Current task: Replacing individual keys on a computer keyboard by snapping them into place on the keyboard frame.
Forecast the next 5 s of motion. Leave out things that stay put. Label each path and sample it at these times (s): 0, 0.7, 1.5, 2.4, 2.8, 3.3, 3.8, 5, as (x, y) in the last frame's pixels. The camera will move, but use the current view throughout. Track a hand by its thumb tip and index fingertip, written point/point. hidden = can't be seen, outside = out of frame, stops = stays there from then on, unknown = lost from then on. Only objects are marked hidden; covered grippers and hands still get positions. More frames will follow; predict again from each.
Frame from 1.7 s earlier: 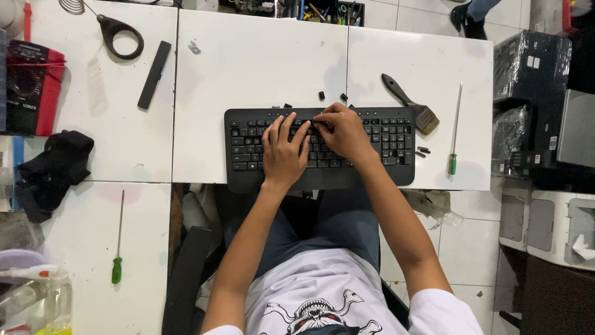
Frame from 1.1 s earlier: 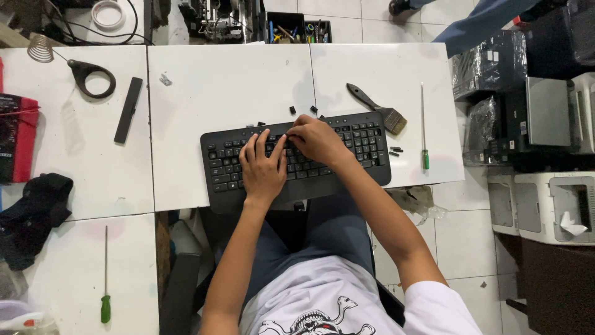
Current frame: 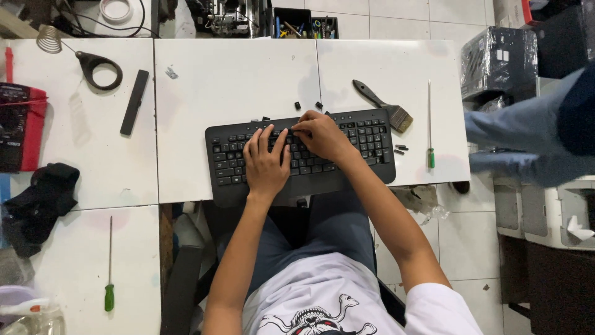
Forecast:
small black keycap: (297, 105) (297, 105) (297, 105) (296, 106) (296, 100) (323, 129) (328, 160) (289, 163)
left hand: (286, 147)/(286, 132) (286, 147)/(282, 131) (286, 148)/(290, 132) (290, 148)/(292, 132) (293, 149)/(292, 130) (294, 150)/(289, 133) (293, 150)/(287, 130) (291, 165)/(289, 158)
right hand: (297, 133)/(293, 130) (298, 132)/(292, 129) (296, 132)/(294, 136) (302, 110)/(298, 103) (294, 105)/(293, 96) (330, 133)/(327, 123) (329, 167)/(333, 154) (295, 167)/(287, 159)

